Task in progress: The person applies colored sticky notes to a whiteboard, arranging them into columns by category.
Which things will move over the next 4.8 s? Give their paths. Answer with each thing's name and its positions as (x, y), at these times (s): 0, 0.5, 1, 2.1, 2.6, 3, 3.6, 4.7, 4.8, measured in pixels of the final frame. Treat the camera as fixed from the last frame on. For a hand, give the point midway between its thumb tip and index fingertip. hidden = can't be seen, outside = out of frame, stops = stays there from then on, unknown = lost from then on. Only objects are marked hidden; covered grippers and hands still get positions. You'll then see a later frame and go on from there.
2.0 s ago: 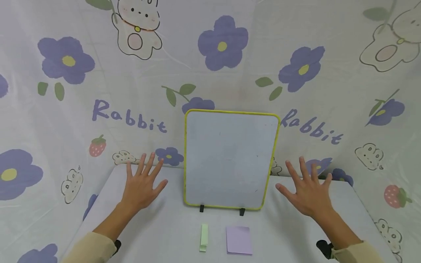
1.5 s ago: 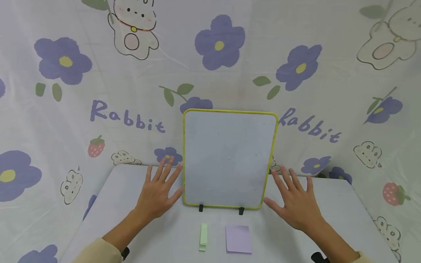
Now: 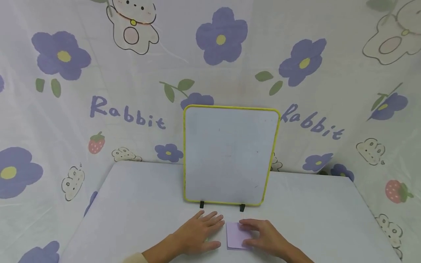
right hand: (241, 223) (241, 228) (243, 230) (242, 231) (243, 228) (243, 229) stops

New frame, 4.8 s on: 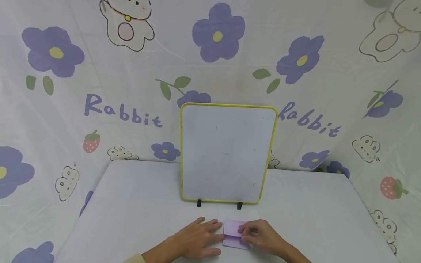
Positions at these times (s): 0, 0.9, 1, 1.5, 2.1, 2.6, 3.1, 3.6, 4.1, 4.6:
purple square sticky note: (234, 229) (236, 222) (236, 222) (237, 220) (239, 214) (243, 203) (249, 175) (250, 145) (250, 133) (249, 137)
right hand: (243, 229) (244, 214) (244, 214) (245, 212) (250, 205) (253, 196) (258, 174) (261, 150) (260, 140) (258, 145)

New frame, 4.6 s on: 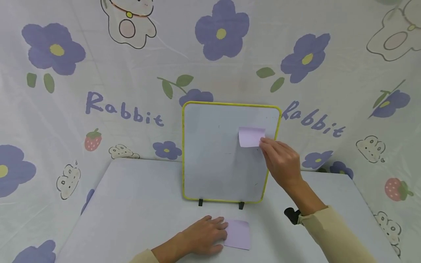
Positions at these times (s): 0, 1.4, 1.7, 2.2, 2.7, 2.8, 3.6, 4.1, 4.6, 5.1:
left hand: (226, 232) (236, 146) stops
right hand: (260, 145) (258, 146) (257, 147) (254, 147) (247, 141) (246, 141) (255, 141) (244, 140) (243, 141) unknown

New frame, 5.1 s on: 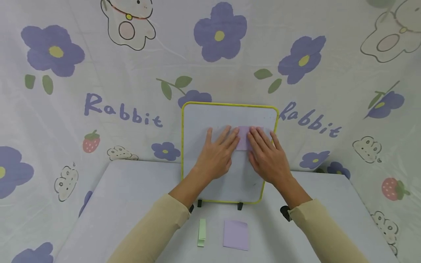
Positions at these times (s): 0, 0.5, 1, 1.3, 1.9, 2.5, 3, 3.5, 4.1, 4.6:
purple square sticky note: (236, 235) (236, 235) (236, 235) (236, 235) (236, 235) (236, 235) (235, 234) (235, 232) (235, 227) (237, 223)
left hand: (236, 145) (235, 146) (235, 152) (234, 170) (228, 212) (226, 225) (226, 226) (226, 226) (224, 224) (225, 227)

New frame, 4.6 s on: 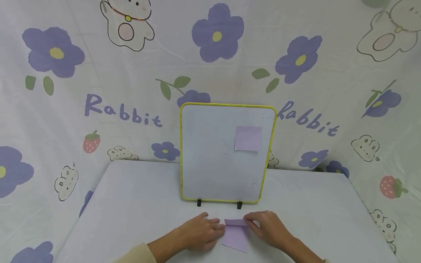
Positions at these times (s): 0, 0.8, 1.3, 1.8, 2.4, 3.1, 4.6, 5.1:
purple square sticky note: (236, 222) (238, 212) (237, 189) (243, 168) stops
left hand: (224, 226) (226, 229) (226, 229) (226, 229) (226, 230) (228, 202) (230, 170) (231, 170)
right hand: (245, 213) (248, 202) (249, 188) (254, 174) (254, 173) (253, 173) (241, 173) (242, 172)

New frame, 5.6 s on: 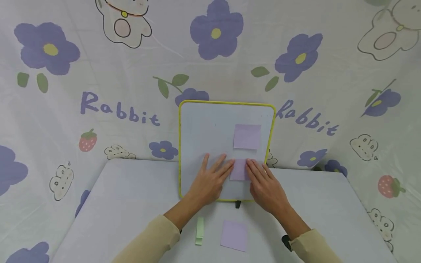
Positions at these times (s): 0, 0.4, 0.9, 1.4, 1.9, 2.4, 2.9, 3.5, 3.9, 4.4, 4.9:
right hand: (250, 170) (252, 171) (251, 173) (250, 174) (241, 179) (222, 199) (210, 216) (206, 218) (203, 219) stops

